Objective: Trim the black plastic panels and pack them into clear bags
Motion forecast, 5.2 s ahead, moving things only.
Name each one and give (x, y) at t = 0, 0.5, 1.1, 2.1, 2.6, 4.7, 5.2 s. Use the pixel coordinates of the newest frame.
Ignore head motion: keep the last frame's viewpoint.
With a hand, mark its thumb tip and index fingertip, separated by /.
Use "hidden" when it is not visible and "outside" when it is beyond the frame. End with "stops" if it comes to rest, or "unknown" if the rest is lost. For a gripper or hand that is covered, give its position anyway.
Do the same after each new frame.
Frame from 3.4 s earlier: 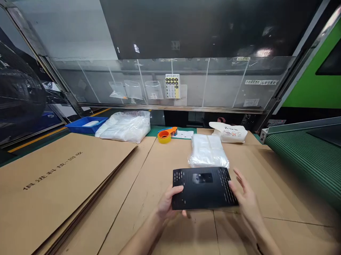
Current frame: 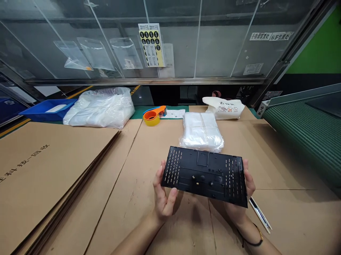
black plastic panel: (205, 175) (226, 156) (247, 141) (226, 156) (223, 156) (215, 187) (226, 193)
clear plastic bag: hidden hidden hidden (201, 131) (201, 131) (206, 169) (226, 193)
right hand: (222, 185)/(244, 171) (235, 173)/(233, 171) (252, 167)/(249, 168) (242, 178)/(236, 172) (235, 177)/(230, 174) (219, 219)/(216, 201) unknown

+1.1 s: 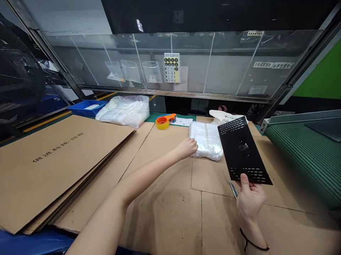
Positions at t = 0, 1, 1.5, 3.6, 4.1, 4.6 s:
black plastic panel: (243, 151) (223, 162) (220, 162) (209, 188) (213, 190) (180, 184)
clear plastic bag: hidden (204, 138) (204, 139) (202, 170) (213, 190) (185, 184)
left hand: (194, 148)/(194, 153) (198, 146)/(196, 145) (201, 135)/(199, 138) (210, 182)/(210, 169) (218, 226)/(233, 215) (174, 198)/(182, 178)
right hand: (243, 173)/(242, 176) (232, 181)/(231, 179) (226, 180)/(225, 180) (207, 214)/(208, 202) unknown

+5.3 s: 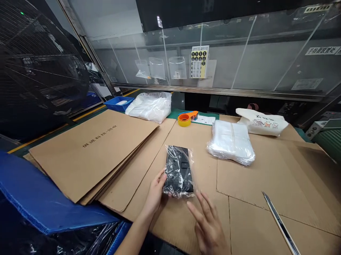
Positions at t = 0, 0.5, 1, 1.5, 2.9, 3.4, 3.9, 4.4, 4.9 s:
black plastic panel: (178, 171) (179, 165) (178, 161) stops
black plastic panel: hidden hidden hidden hidden outside outside (211, 209) (203, 209) (203, 211)
clear plastic bag: (179, 171) (179, 167) (178, 162) stops
metal utility knife: (281, 223) (281, 223) (281, 223) (281, 223) (281, 223) (281, 223) (281, 223) (268, 215) (228, 197)
left hand: (170, 173)/(170, 168) (164, 187)/(170, 181) (164, 180)/(158, 185) (176, 187)/(177, 179) unknown
right hand: (203, 218)/(188, 204) (207, 214)/(202, 200) (206, 215)/(200, 204) (206, 216)/(199, 204) outside outside (261, 226)/(251, 212) (266, 216)/(262, 220) (227, 197)/(219, 201)

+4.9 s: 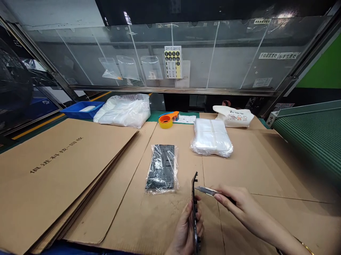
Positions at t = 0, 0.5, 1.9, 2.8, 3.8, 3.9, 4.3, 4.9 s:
black plastic panel: (194, 213) (195, 214) (194, 213) (194, 214) (220, 171) (219, 171) (221, 173) (217, 174)
metal utility knife: (216, 194) (215, 189) (213, 190) (215, 202) hidden hidden hidden hidden
left hand: (191, 202)/(198, 200) (192, 201)/(200, 200) (192, 203)/(200, 201) (194, 205)/(197, 210) (194, 184)/(183, 159) (194, 183)/(187, 163) (196, 185)/(189, 164) (191, 179)/(188, 161)
right hand: (215, 194)/(208, 199) (213, 187)/(206, 188) (214, 192)/(207, 190) (214, 201)/(205, 204) (245, 169)/(236, 168) (246, 170)/(237, 170) (250, 169)/(235, 171) (243, 174)/(232, 178)

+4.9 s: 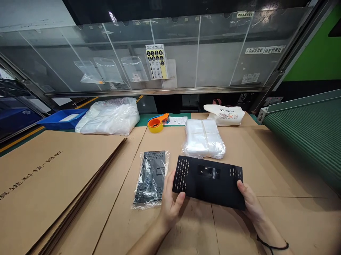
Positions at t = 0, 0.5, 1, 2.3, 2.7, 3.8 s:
black plastic panel: (209, 182) (204, 200) (205, 191) (244, 151) (243, 154) (239, 159)
left hand: (181, 190)/(177, 170) (183, 188)/(181, 184) (161, 175)/(164, 175) (191, 164)/(195, 159) (195, 151)/(196, 154) (200, 145)/(197, 146)
right hand: (236, 179)/(225, 183) (226, 189)/(222, 199) (229, 184)/(223, 193) (246, 172)/(246, 169) (249, 175)/(247, 171) (250, 176)/(247, 172)

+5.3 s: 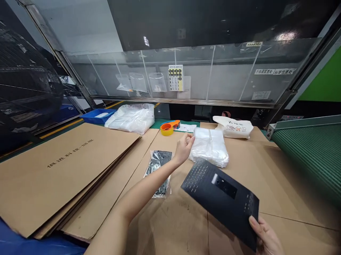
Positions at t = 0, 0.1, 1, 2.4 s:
black plastic panel: (223, 200) (221, 201) (226, 198) (216, 185)
clear plastic bag: (206, 147) (206, 151) (207, 160) (222, 189)
left hand: (194, 138)/(195, 142) (201, 144)/(202, 150) (205, 176)/(212, 171) (210, 250)/(202, 243)
right hand: (249, 214)/(242, 211) (248, 218)/(241, 215) (222, 229)/(222, 228) (231, 219)/(219, 200)

